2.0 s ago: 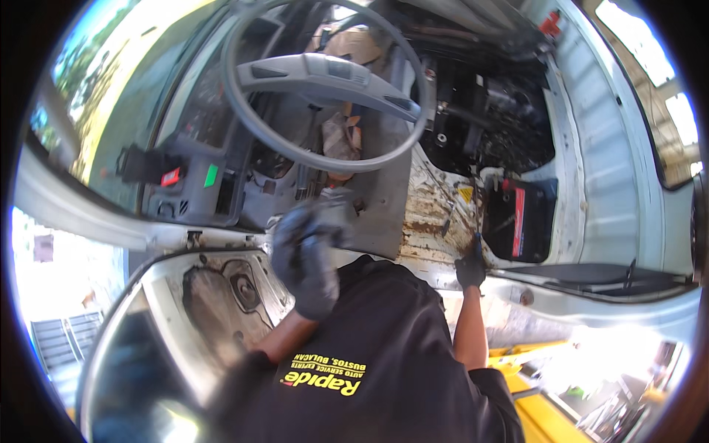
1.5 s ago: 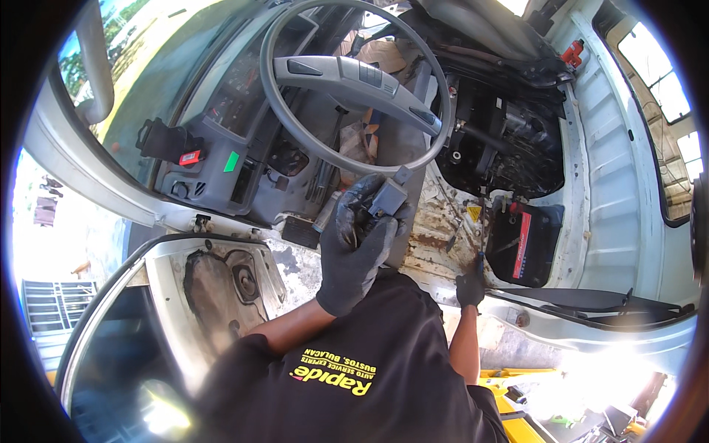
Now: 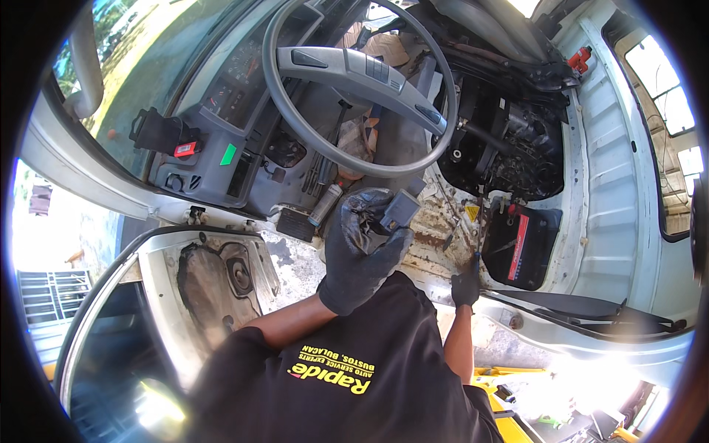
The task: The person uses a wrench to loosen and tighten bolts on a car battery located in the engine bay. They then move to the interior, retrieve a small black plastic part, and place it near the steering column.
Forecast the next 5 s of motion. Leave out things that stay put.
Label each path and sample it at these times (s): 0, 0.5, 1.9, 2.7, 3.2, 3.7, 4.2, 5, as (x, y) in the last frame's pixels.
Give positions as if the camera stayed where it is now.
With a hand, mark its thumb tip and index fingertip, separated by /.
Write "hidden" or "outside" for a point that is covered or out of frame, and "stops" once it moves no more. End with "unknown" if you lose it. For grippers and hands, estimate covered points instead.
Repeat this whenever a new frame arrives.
small black plastic relay: (400, 210) (399, 212) (399, 203) (396, 225) (393, 228) (388, 226) (196, 52) hidden
left hand: (406, 237)/(386, 199) (404, 239)/(380, 196) (360, 204)/(392, 196) (412, 233)/(408, 208) (408, 235)/(410, 212) (410, 232)/(402, 211) (210, 54)/(198, 53) (248, 106)/(246, 95)
right hand: (456, 277)/(469, 266) (456, 278)/(464, 272) (456, 278)/(477, 254) (456, 277)/(460, 280) (457, 278)/(461, 280) (459, 274)/(469, 261) (459, 277)/(480, 251) (457, 276)/(469, 262)

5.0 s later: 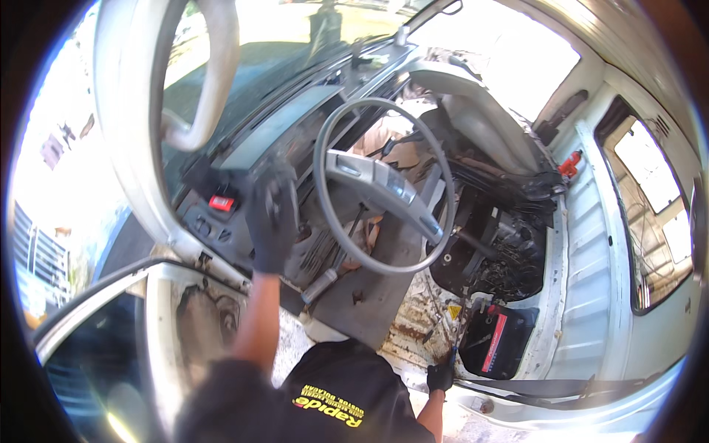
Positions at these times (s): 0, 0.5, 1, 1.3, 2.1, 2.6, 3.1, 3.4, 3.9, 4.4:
left hand: (284, 187)/(284, 177) (389, 297)/(396, 281) (390, 298)/(398, 279) (387, 296)/(393, 276) (383, 293)/(394, 276) (385, 347)/(394, 340) (384, 260)/(380, 252) (413, 250)/(398, 236) stops
right hand: (428, 364)/(441, 352) (424, 365)/(452, 346) (426, 359)/(448, 347) (425, 361)/(451, 346) (407, 365)/(406, 367) (433, 343)/(437, 342) (438, 340)/(439, 344) (441, 343)/(444, 348) (436, 350)/(439, 353) (435, 352)/(437, 355)

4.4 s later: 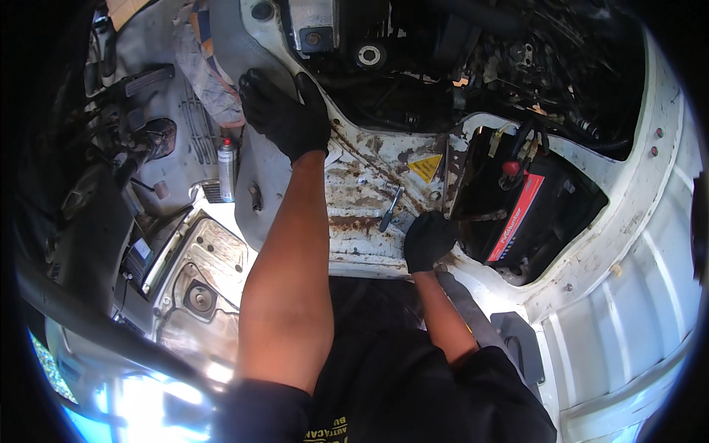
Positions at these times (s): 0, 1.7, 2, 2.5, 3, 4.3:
small ratchet wrench with black handle: (390, 210) (389, 207) (391, 199) (393, 186) (395, 183) (394, 208)
left hand: (305, 77)/(253, 72) (335, 131)/(349, 121) (417, 107)/(420, 96) (411, 95)/(420, 90) (417, 98)/(427, 91) (396, 112)/(407, 104)
right hand: (426, 214)/(430, 217) (394, 207)/(399, 201) (395, 200)/(401, 194) (398, 194)/(402, 187) (395, 190)/(404, 172) (396, 203)/(398, 187)

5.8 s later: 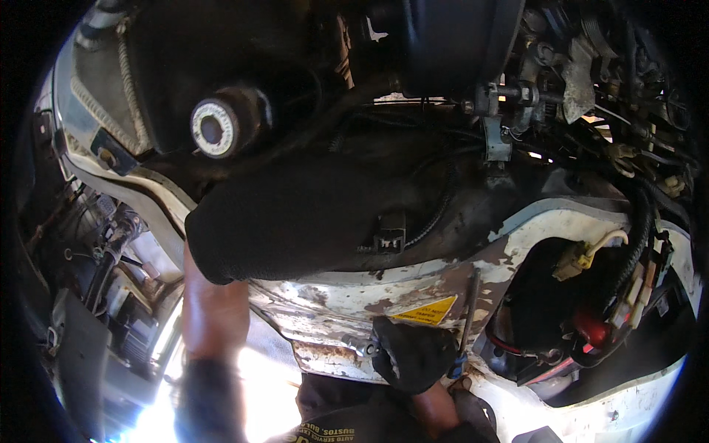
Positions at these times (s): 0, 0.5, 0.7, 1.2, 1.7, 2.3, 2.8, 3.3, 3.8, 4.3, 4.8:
small ratchet wrench with black handle: (373, 350) (359, 358) (359, 358) (361, 363) (363, 363) (367, 361) (358, 353) stops
left hand: (355, 200)/(386, 166) (387, 181)/(418, 146) (366, 182)/(396, 154) (370, 207)/(404, 173) (365, 208)/(404, 174) (350, 271)/(396, 228) (283, 211)/(271, 178) (312, 177)/(301, 170) (327, 165)/(311, 155) (296, 176)/(286, 156) (294, 187)/(282, 149)
right hand: (375, 342)/(376, 316) (366, 347)/(365, 325) (365, 345)/(363, 324) (364, 348)/(363, 327) (367, 349)/(368, 327) (370, 351)/(369, 329) (385, 343)/(394, 321) (360, 165)/(370, 118) (385, 191)/(378, 165) (398, 177)/(389, 116) (410, 253)/(396, 141)

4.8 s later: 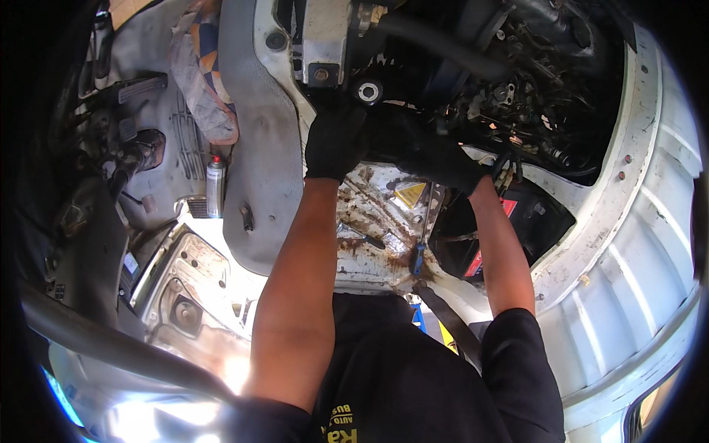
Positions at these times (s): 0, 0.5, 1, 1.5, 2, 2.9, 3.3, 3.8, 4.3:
small ratchet wrench with black handle: (364, 236) (364, 236) (364, 236) (364, 236) (364, 236) (364, 236) (364, 236) (364, 236) (347, 227)
left hand: (361, 128)/(365, 110) (362, 126)/(364, 114) (361, 132)/(362, 123) (368, 134)/(375, 116) (373, 146)/(376, 123) (363, 139)/(364, 134) (369, 151)/(369, 144) (375, 150)/(365, 149) (387, 143)/(374, 142)
right hand: (402, 169)/(401, 121) (415, 130)/(419, 110) (410, 129)/(414, 116) (424, 125)/(422, 118) (424, 134)/(422, 117) (424, 128)/(420, 114) (419, 126)/(418, 113) (419, 122)/(423, 122) (352, 231)/(354, 224)

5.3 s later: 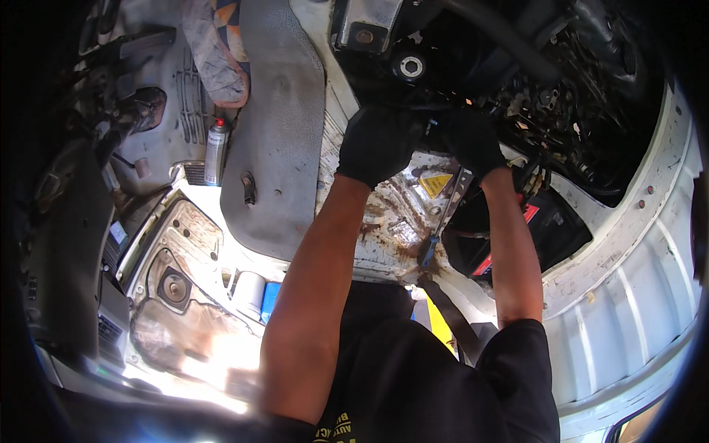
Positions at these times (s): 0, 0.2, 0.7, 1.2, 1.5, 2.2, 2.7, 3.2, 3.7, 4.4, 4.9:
left hand: (417, 128)/(407, 122) (417, 130)/(411, 122) (412, 126)/(408, 120) (413, 129)/(408, 124) (413, 127)/(404, 127) (413, 128)/(403, 128) (415, 127)/(409, 120) (423, 129)/(436, 110) (408, 165)/(408, 121) (410, 163)/(417, 118) (411, 166)/(416, 122)
right hand: (445, 128)/(443, 122) (443, 130)/(439, 121) (412, 130)/(409, 113) (417, 121)/(411, 107) (448, 135)/(442, 123) (432, 131)/(416, 116) (454, 139)/(448, 130) (451, 134)/(462, 131) (451, 137)/(456, 135) (459, 146)/(461, 133) (453, 142)/(455, 130)

